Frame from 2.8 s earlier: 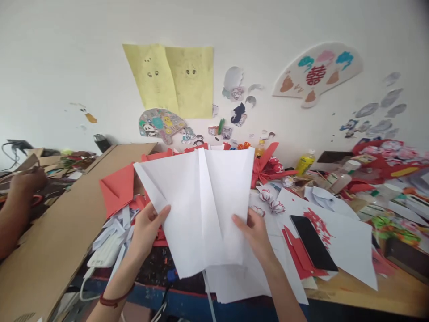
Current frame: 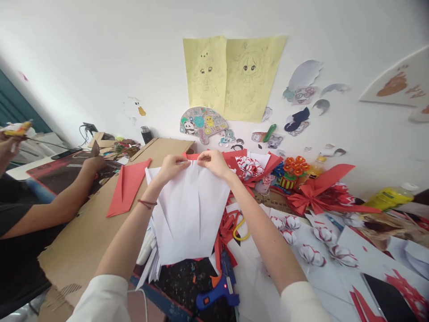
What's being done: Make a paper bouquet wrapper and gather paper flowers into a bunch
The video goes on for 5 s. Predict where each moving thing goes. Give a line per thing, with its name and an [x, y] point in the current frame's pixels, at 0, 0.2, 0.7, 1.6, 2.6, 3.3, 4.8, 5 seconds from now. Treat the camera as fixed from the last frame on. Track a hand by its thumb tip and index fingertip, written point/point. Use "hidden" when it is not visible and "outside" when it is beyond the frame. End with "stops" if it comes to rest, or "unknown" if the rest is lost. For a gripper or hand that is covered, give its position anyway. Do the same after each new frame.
pleated white paper wrapper: [189, 211] [189, 213] [192, 212] [188, 201] [305, 297] [295, 292] [300, 282] [302, 285]
left hand: [190, 162]/[189, 164] [190, 162]/[189, 164] [192, 162]/[192, 166] [188, 150]/[187, 155] [313, 210]/[306, 212] [301, 220]/[296, 216] [303, 221]/[296, 219] [305, 221]/[298, 219]
right hand: [198, 163]/[197, 163] [198, 163]/[198, 163] [196, 162]/[198, 162] [188, 153]/[192, 151] [326, 217]/[325, 212] [314, 257]/[303, 240] [286, 302]/[302, 276] outside/[299, 301]

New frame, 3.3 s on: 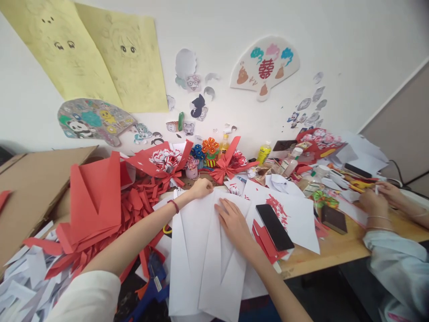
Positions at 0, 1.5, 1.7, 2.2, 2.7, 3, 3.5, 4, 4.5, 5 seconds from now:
pleated white paper wrapper: [216, 249] [215, 239] [215, 242] [217, 248] [231, 211] [224, 204] [217, 207] [212, 221] [221, 231] [223, 232]
left hand: [215, 190]/[213, 188] [217, 191]/[213, 191] [217, 190]/[213, 191] [219, 182]/[218, 186] [192, 143]/[197, 148] [193, 150]/[196, 154] [190, 163]/[192, 165] [181, 195]/[177, 197] [185, 204]/[180, 205] [185, 216]/[198, 198]
right hand: [222, 215]/[215, 206] [204, 263]/[208, 235] [203, 289]/[206, 257] [237, 275]/[262, 247] [231, 296]/[228, 243] [228, 243]/[238, 225] [241, 237]/[251, 221] [249, 235]/[250, 229] [257, 230]/[262, 215] [256, 228]/[258, 213]

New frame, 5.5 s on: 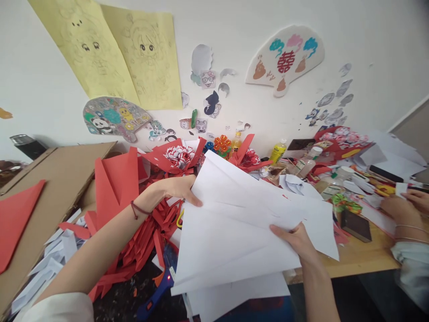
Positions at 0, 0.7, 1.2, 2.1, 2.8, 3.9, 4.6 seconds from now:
pleated white paper wrapper: [238, 228] [239, 226] [240, 229] [238, 232] [237, 229] [238, 235] [242, 241]
left hand: [202, 210]/[213, 197] [203, 200]/[194, 198] [235, 229]/[244, 219] [228, 232]/[229, 217] [246, 256]/[250, 236] [212, 203]/[209, 200] [212, 216]/[214, 210]
right hand: [273, 225]/[272, 212] [275, 228]/[275, 217] [268, 241]/[266, 240] [265, 250]/[264, 249] [264, 247]/[264, 240] [272, 259]/[272, 249] [281, 261]/[280, 255]

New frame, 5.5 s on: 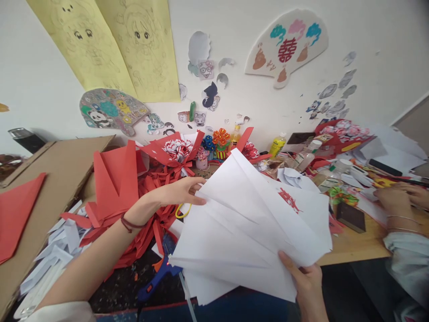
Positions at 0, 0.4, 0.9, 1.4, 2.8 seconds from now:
left hand: [209, 203]/[215, 191] [207, 202]/[211, 185] [208, 199]/[206, 177] [210, 202]/[206, 176] [212, 200]/[209, 182]

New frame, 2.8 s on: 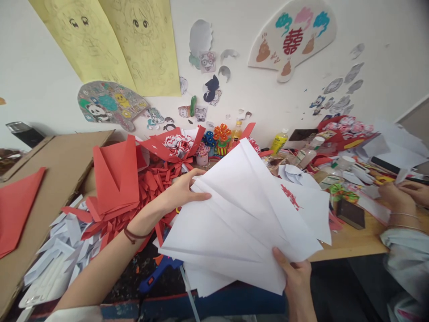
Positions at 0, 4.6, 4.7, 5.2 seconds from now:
pleated white paper wrapper: [241, 220] [232, 203] [234, 205] [246, 202]
right hand: [273, 249]/[276, 241] [238, 248]/[234, 231] [236, 247]/[232, 232] [236, 245]/[236, 240]

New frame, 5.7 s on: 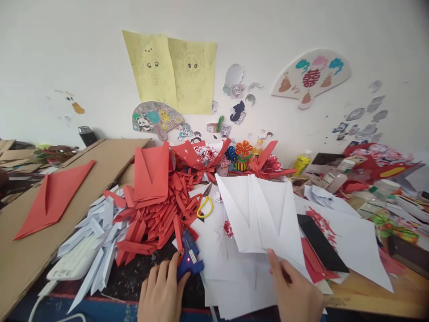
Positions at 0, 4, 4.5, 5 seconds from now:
pleated white paper wrapper: [260, 217] [261, 214] [259, 187] [251, 193]
blue hot glue gun: [189, 258] hidden [186, 277] [186, 277]
right hand: [269, 253]/[273, 275] [269, 247]/[259, 260] [262, 247]/[253, 256] [256, 241]/[245, 250]

